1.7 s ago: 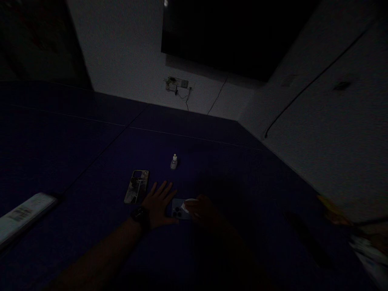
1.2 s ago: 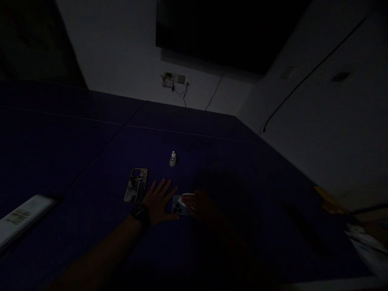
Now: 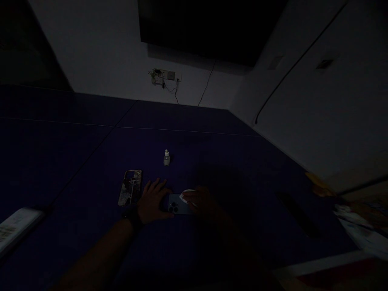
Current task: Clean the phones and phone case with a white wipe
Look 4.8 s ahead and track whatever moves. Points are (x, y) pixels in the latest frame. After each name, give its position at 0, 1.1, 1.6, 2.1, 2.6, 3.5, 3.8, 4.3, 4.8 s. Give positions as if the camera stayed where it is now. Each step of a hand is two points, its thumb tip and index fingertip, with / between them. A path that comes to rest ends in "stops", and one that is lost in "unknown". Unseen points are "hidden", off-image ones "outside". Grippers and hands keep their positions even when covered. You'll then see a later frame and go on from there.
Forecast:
white wipe: (186, 196) (177, 195) (187, 195) (193, 199) (201, 213) (199, 207) (196, 196) (194, 199) (191, 206)
right hand: (189, 204)/(181, 201) (180, 205)/(172, 201) (192, 205)/(182, 199) (201, 211)/(189, 202) (213, 225)/(196, 216) (211, 219)/(195, 210) (206, 209)/(193, 199) (203, 212)/(189, 203) (200, 215)/(187, 208)

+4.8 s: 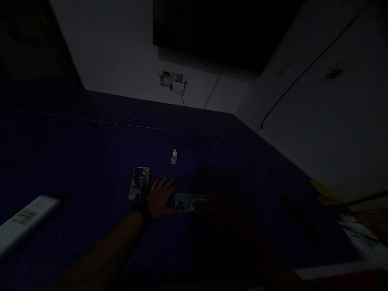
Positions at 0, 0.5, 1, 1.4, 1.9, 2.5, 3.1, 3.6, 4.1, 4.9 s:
white wipe: (196, 205) (192, 208) (191, 208) (188, 205) (182, 202) (179, 200) (184, 200) (183, 196) (182, 204) (186, 206)
right hand: (205, 214)/(193, 207) (202, 218)/(189, 211) (200, 218)/(185, 213) (196, 214)/(183, 208) (190, 214)/(177, 205) (188, 211)/(176, 202) (190, 211)/(180, 205) (188, 209)/(179, 203) (187, 214)/(176, 210) (192, 215)/(181, 212)

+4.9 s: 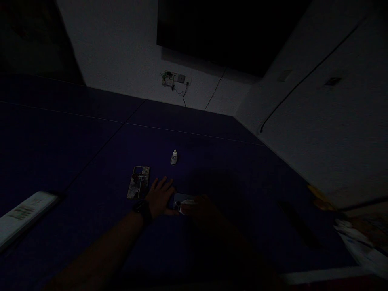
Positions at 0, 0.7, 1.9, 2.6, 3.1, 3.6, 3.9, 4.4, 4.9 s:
blue smartphone: (188, 202) (190, 204) (189, 205) (212, 182) (189, 187) (190, 188) (188, 199) (186, 201) (198, 212)
patterned phone case: (138, 182) (138, 182) (139, 177) (170, 187) (189, 190) (191, 190) (189, 201) (187, 204) (200, 212)
white wipe: (185, 206) (205, 173) (216, 172) stops
left hand: (176, 218)/(175, 195) (176, 216)/(175, 194) (146, 184)/(136, 177) (166, 185)/(169, 176) (190, 190)/(184, 176) (189, 198)/(187, 183) (184, 199)/(187, 195) (182, 202)/(186, 195) (187, 211)/(201, 210)
right hand: (191, 215)/(179, 212) (209, 181)/(199, 173) (192, 219)/(185, 201) (224, 180)/(206, 176) (195, 191)/(191, 185) (194, 193)/(191, 182) (191, 204)/(188, 196) (191, 207)/(188, 197) (202, 182)/(191, 184)

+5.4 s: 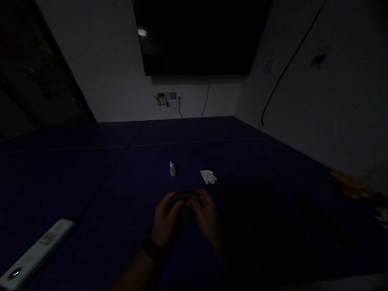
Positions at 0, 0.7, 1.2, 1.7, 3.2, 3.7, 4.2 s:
blue smartphone: (187, 204) (188, 206) (185, 207) (185, 202) (185, 207) (183, 209) (183, 210)
left hand: (183, 201)/(183, 197) (184, 202)/(184, 202) (179, 199)/(179, 201) (176, 198)/(179, 190) (178, 200)/(180, 213) (177, 205)/(177, 209) (176, 210)/(175, 207)
right hand: (189, 198)/(190, 197) (192, 198)/(192, 202) (197, 190)/(194, 188) (194, 199)/(189, 196) (187, 201)/(185, 200) (186, 207)/(184, 206) (192, 202)/(191, 200)

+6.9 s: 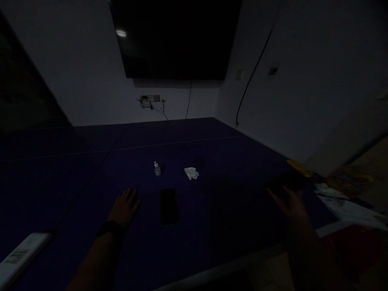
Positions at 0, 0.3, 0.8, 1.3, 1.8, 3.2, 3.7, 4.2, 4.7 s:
black smartphone: hidden (280, 180) (284, 182) (290, 184) (281, 183) (276, 182) stops

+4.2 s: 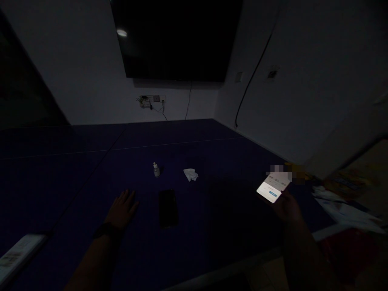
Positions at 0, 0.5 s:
right hand: (279, 190)/(276, 184) (271, 194)/(275, 183)

